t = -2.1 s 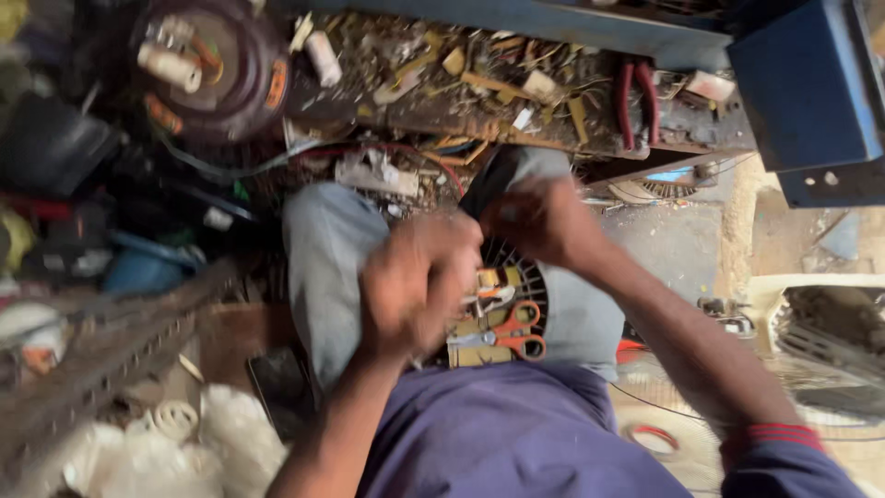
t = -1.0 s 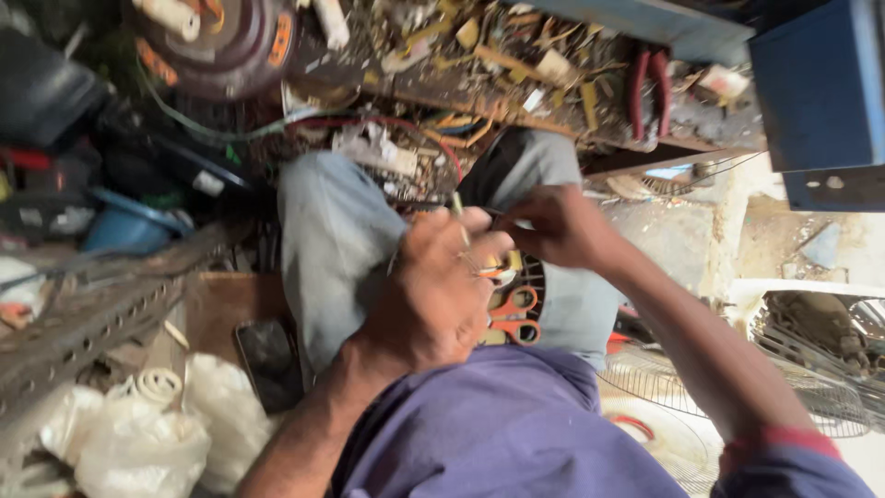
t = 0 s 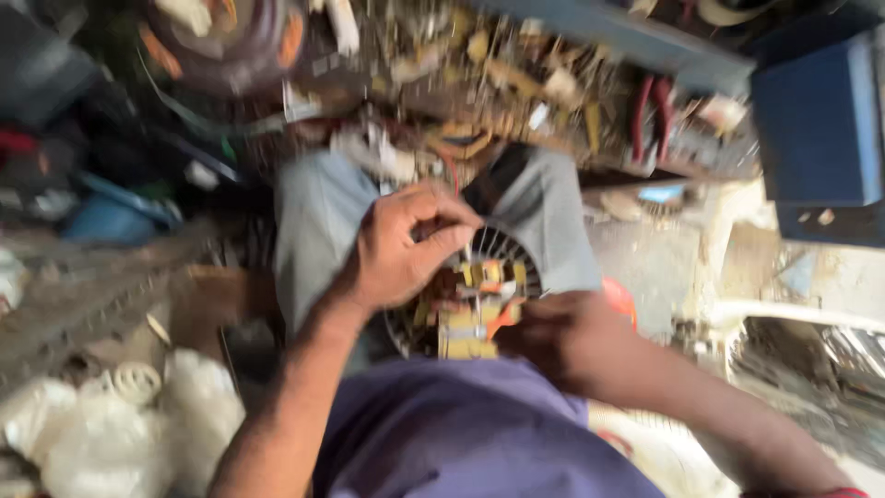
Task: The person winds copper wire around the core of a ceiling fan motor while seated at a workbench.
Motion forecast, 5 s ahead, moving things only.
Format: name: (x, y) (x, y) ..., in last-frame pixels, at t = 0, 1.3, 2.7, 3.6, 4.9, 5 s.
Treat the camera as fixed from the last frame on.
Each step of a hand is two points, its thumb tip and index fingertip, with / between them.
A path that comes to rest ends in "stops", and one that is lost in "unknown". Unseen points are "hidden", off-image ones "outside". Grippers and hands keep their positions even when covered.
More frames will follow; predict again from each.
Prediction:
ceiling fan stator core with metal shaft: (467, 279) (464, 251) (486, 267) (476, 282) (477, 274) (480, 255)
left hand: (473, 256)/(475, 247) (488, 288)/(500, 267) (497, 251)/(496, 244) (490, 232)/(480, 220) (481, 243)/(484, 234) (490, 271)/(500, 262)
right hand: (530, 322)/(516, 315) (549, 280)/(545, 269) (519, 194)/(521, 183) (505, 245)/(507, 235) (517, 315)/(533, 305) (547, 307)/(547, 297)

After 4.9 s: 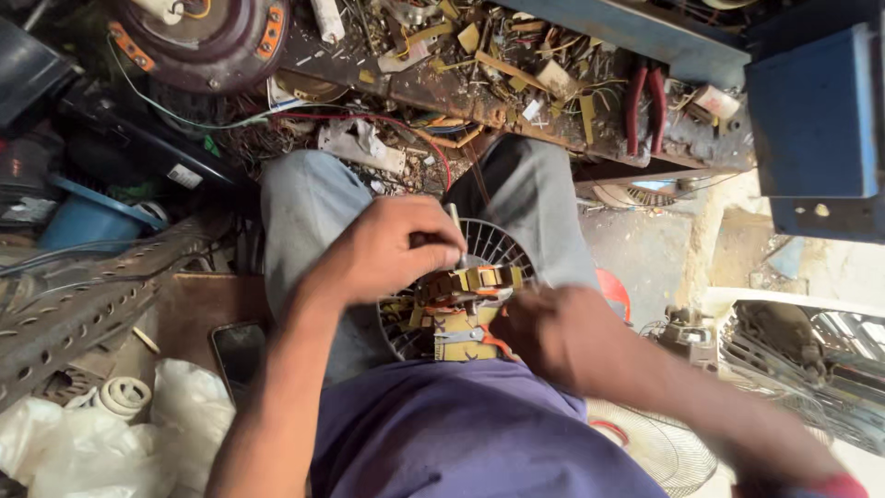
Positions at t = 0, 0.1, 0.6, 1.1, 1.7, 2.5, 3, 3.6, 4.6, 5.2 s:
ceiling fan stator core with metal shaft: (466, 282) (469, 265) (467, 284) (467, 291) (463, 284) (470, 266) (476, 277) (474, 281) (473, 275) (481, 263)
thin copper wire: (483, 187) (475, 177) (480, 189) hidden hidden hidden (483, 168) (486, 199) hidden hidden
left hand: (470, 251)/(473, 241) (479, 282)/(490, 272) (473, 256)/(471, 247) (477, 238)/(469, 228) (476, 237)/(472, 226) (494, 301)/(498, 281) (481, 266)/(475, 257) (472, 254)/(471, 252) (492, 247)/(485, 237) (486, 282)/(474, 262)
right hand: (508, 321)/(524, 311) (539, 312)/(538, 303) (516, 336)/(508, 327) (495, 271)/(509, 262) (515, 285)/(531, 271) (551, 301)/(549, 289) (540, 332)/(537, 327) (525, 343)/(518, 327) (509, 262)/(509, 251) (520, 201)/(536, 169)

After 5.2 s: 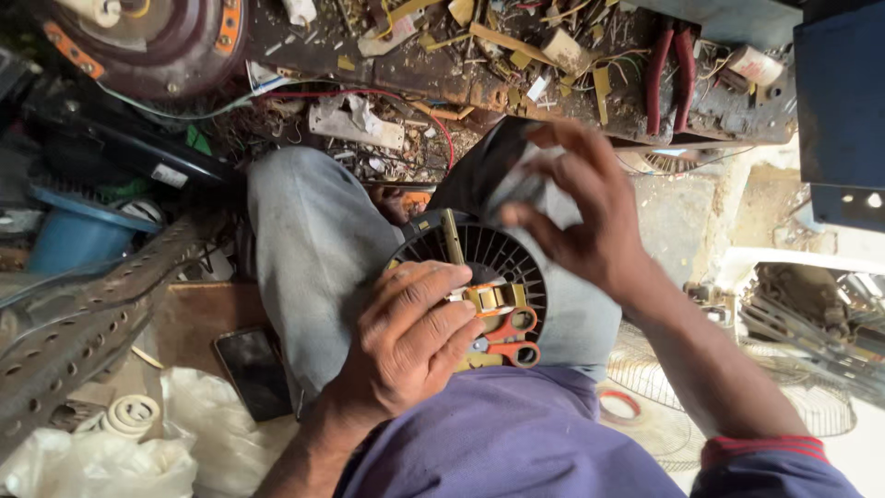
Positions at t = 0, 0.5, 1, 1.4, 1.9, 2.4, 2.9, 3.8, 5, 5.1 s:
thin copper wire: hidden hidden (489, 193) (480, 215) (482, 194) hidden hidden hidden hidden hidden
left hand: (476, 315)/(462, 296) (476, 316)/(476, 299) (465, 292)/(463, 286) (462, 302)/(470, 288) (463, 270)/(463, 258) (496, 254)/(478, 236) (501, 261)/(482, 249) (480, 313)/(481, 291) (483, 325)/(489, 296) (490, 337)/(481, 321)
right hand: (516, 210)/(532, 173) (510, 304)/(508, 280) (500, 254)/(497, 243) (539, 364)/(539, 354) (512, 319)/(506, 307) (500, 230)/(509, 216) (511, 204)/(505, 198) (545, 330)/(542, 317) (559, 312)/(562, 300) (530, 261)/(538, 249)

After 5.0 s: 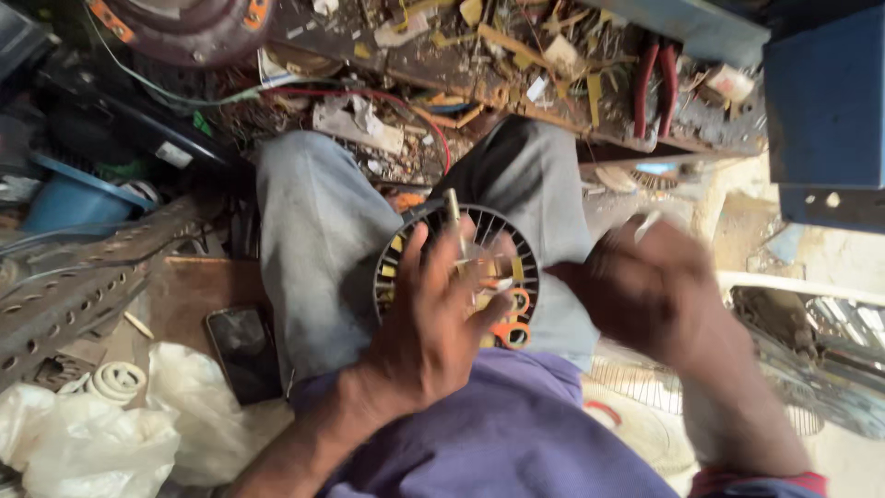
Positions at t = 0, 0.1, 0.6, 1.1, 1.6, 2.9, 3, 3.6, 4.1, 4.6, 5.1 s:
ceiling fan stator core with metal shaft: (466, 266) (472, 272) (471, 274) (489, 273) (483, 270) (482, 265) (473, 281) (475, 281) (477, 269) (489, 255) (492, 256)
left hand: (481, 295)/(487, 269) (486, 309)/(478, 294) (496, 235)/(478, 229) (496, 258)/(494, 246) (500, 295)/(512, 268) (499, 230)/(493, 222) (488, 230)/(477, 220) (485, 231)/(480, 219) (498, 234)/(488, 226) (494, 286)/(491, 248) (520, 279)/(514, 222)
right hand: (551, 292)/(554, 280) (525, 246)/(533, 235) (506, 192)/(517, 191) (510, 204)/(508, 191) (522, 232)/(521, 220) (520, 192)/(522, 187) (512, 251)/(516, 245) (509, 263)/(514, 253) (499, 227)/(498, 218) (500, 232)/(503, 222) (490, 224)/(497, 219)

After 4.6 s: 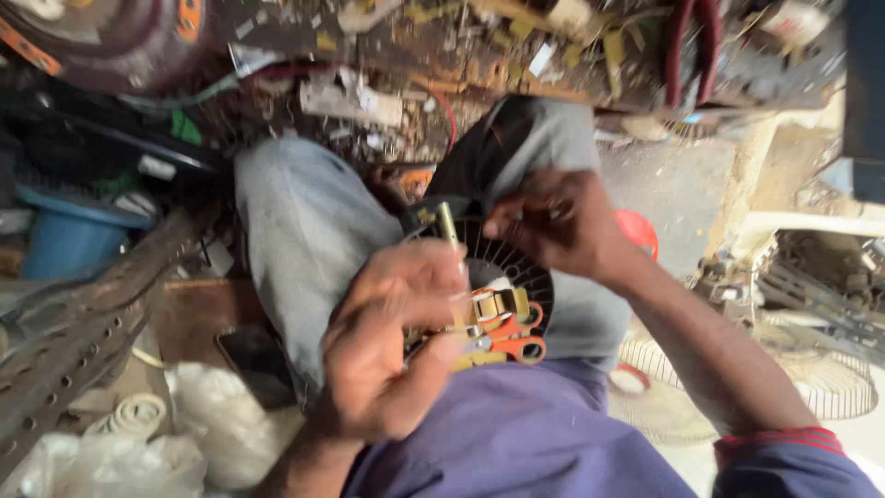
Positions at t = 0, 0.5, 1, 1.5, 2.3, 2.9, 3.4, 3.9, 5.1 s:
ceiling fan stator core with metal shaft: (470, 304) (480, 288) (471, 276) (483, 292) (451, 285) (466, 302) (463, 345) (469, 322) (472, 319)
thin copper wire: hidden (485, 138) (518, 141) hidden hidden hidden hidden hidden (487, 150)
left hand: (479, 341)/(471, 300) (515, 307)/(502, 252) (516, 333)/(524, 307) (461, 300)/(460, 291) (484, 237)/(463, 230) (478, 222)/(459, 216) (456, 308)/(462, 269) (497, 342)/(503, 321) (496, 341)/(487, 334)
right hand: (495, 234)/(498, 222) (484, 223)/(491, 216) (489, 227)/(497, 217) (518, 314)/(517, 299) (486, 216)/(497, 194) (504, 203)/(515, 190) (495, 207)/(503, 189) (514, 238)/(512, 229) (513, 239)/(509, 223)

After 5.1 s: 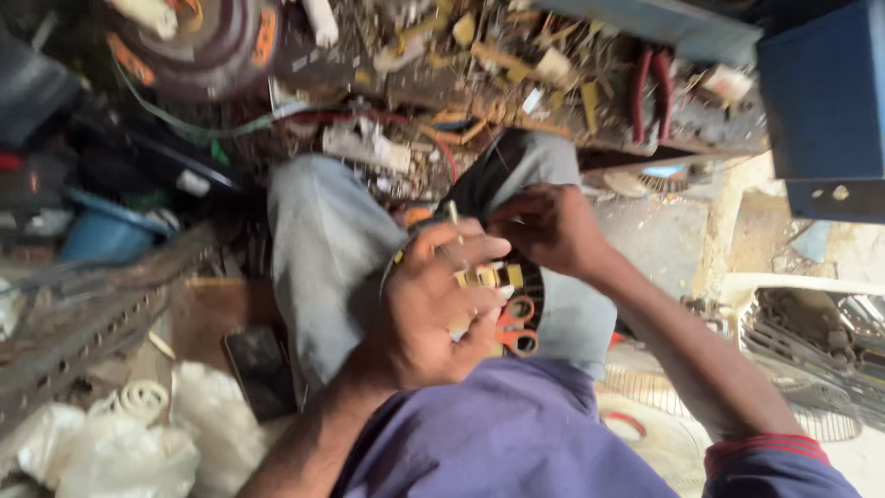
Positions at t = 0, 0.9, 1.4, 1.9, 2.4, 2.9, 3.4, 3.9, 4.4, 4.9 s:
ceiling fan stator core with metal shaft: (470, 277) (466, 279) (466, 288) (466, 268) (482, 271) (479, 269) (476, 266) (485, 280) (491, 268) (486, 258)
thin copper wire: (484, 155) (474, 193) hidden hidden hidden (501, 158) hidden hidden hidden hidden
left hand: (491, 298)/(483, 289) (459, 270)/(465, 261) (483, 238)/(469, 227) (478, 213)/(466, 210) (479, 263)/(474, 230) (496, 291)/(505, 260) (490, 303)/(501, 270) (459, 280)/(455, 267) (491, 248)/(486, 242) (491, 283)/(506, 253)
right hand: (506, 232)/(502, 218) (508, 331)/(511, 311) (503, 272)/(504, 258) (501, 213)/(512, 200) (492, 205)/(496, 192) (502, 233)/(498, 221) (538, 253)/(540, 244) (519, 356)/(517, 339) (499, 201)/(502, 184) (519, 229)/(518, 218)

